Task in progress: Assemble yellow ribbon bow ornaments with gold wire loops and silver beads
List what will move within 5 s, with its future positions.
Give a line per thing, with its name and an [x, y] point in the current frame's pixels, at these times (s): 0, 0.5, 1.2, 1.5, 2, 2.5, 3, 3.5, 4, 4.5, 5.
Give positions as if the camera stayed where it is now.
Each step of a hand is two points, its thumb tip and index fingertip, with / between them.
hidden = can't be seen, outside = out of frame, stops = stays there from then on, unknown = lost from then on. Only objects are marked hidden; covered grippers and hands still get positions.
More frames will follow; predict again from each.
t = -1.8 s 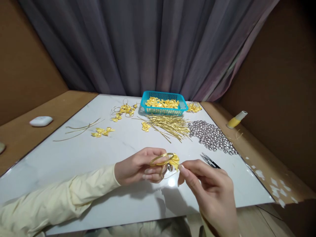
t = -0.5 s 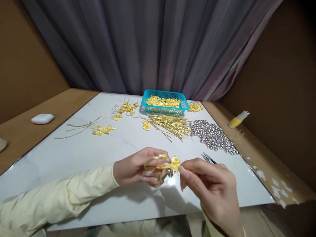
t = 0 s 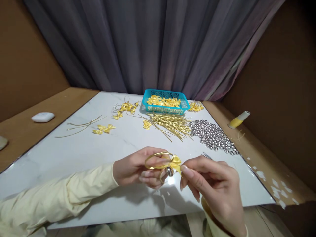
yellow ribbon bow with gold loop and silver bell: [172, 165] [171, 166] [173, 176] [173, 174] [171, 174] [170, 163] [170, 173] [167, 171] [167, 175] stops
sewing needle with thin thread: [181, 166] [180, 166] [184, 174] [182, 172] [177, 169] [176, 164] [175, 161] [230, 155] [245, 158] [173, 161] [178, 166]
left hand: [169, 160]/[163, 170] [168, 159]/[162, 171] [170, 172]/[162, 178] [170, 169]/[162, 177] [170, 169]/[163, 177] [170, 163]/[162, 174] [171, 169]/[163, 180] [163, 172]/[158, 178] [167, 175]/[160, 180] [167, 174]/[160, 180] [168, 174]/[163, 183]
right hand: [185, 169]/[184, 182] [184, 170]/[182, 182] [186, 174]/[187, 189] [186, 174]/[186, 188] [181, 172]/[181, 187] [193, 169]/[188, 163] [179, 166]/[180, 178] [300, 160]/[246, 158] outside/[293, 158] [176, 162]/[174, 160] [180, 165]/[174, 170]

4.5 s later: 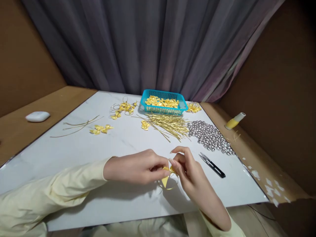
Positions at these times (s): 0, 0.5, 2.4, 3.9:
yellow ribbon bow with gold loop and silver bell: [168, 174] [168, 174] [160, 152] [162, 169]
sewing needle with thin thread: [171, 161] [176, 166] hidden [189, 158]
left hand: [166, 173]/[159, 180] [167, 173]/[162, 182] [157, 157]/[152, 164] [164, 168]/[164, 174]
right hand: [174, 162]/[173, 160] [179, 165]/[173, 170] unknown

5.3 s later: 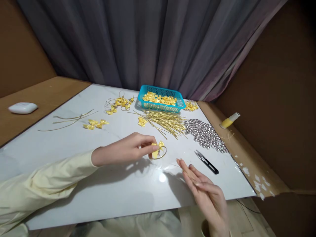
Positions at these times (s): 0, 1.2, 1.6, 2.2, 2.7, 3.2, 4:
yellow ribbon bow with gold loop and silver bell: [158, 149] [158, 162] [160, 170] [158, 177] [157, 179] [158, 177] [156, 182]
sewing needle with thin thread: [192, 179] [185, 174] [167, 165] [170, 162] [170, 162] [169, 162] [166, 166]
left hand: [160, 148]/[154, 157] [160, 160]/[154, 170] [162, 169]/[154, 177] [162, 175]/[152, 185] [166, 176]/[149, 184] [161, 187]/[148, 185] [163, 183]/[146, 189]
right hand: [197, 187]/[191, 167] [188, 175]/[189, 174] [171, 170]/[165, 164] [163, 177]/[163, 181] [166, 178]/[162, 183] [165, 179]/[163, 185] [164, 183]/[163, 190]

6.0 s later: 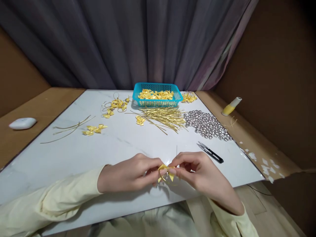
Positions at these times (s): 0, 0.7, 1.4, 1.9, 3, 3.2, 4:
yellow ribbon bow with gold loop and silver bell: [166, 173] [168, 173] [167, 169] [169, 161] [173, 157] stops
sewing needle with thin thread: [177, 152] [176, 154] [178, 157] [177, 174] [175, 167] [176, 167] [176, 165]
left hand: [163, 173]/[163, 181] [168, 176]/[163, 185] [169, 170]/[163, 184] [169, 163]/[162, 175] [174, 158]/[174, 170] [174, 159]/[177, 170] [174, 159]/[179, 167]
right hand: [170, 170]/[168, 174] [172, 172]/[169, 177] [182, 166]/[170, 167] [181, 176]/[178, 169] [179, 172]/[175, 183] [179, 172]/[177, 184] [179, 169]/[175, 176]

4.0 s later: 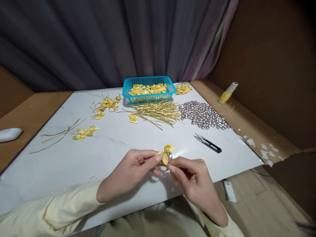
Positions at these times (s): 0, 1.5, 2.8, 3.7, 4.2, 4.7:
yellow ribbon bow with gold loop and silver bell: [166, 155] [163, 152] [160, 158] [154, 180] [151, 175] [148, 173]
sewing needle with thin thread: [169, 163] [162, 158] [161, 150] [195, 111] [162, 125] [164, 120]
left hand: [165, 158]/[172, 166] [158, 163]/[163, 168] [155, 165]/[150, 174] [153, 179]/[152, 192] [150, 174]/[142, 178] [147, 166]/[147, 168]
right hand: [172, 167]/[168, 176] [165, 161]/[159, 165] [166, 154]/[168, 168] [198, 108]/[191, 117] [164, 123]/[164, 131] [165, 119]/[162, 124]

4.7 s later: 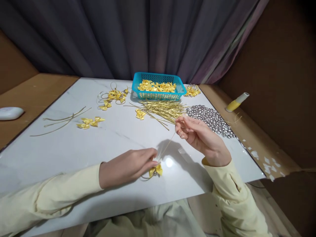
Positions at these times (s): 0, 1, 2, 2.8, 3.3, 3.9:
yellow ribbon bow with gold loop and silver bell: [155, 171] [170, 156] [178, 156] [177, 153] [183, 160] [179, 159]
sewing needle with thin thread: [182, 120] [175, 165] [176, 151] [184, 163] [188, 152] [184, 158]
left hand: [155, 164]/[154, 166] [169, 155]/[167, 155] [177, 158]/[178, 159] [173, 156]/[177, 157] [178, 162]/[183, 164] [175, 162]/[181, 163]
right hand: [184, 119]/[179, 123] [179, 165]/[187, 161] [178, 153]/[178, 146] [188, 162]/[186, 169] [190, 153]/[189, 159] [188, 161]/[185, 168]

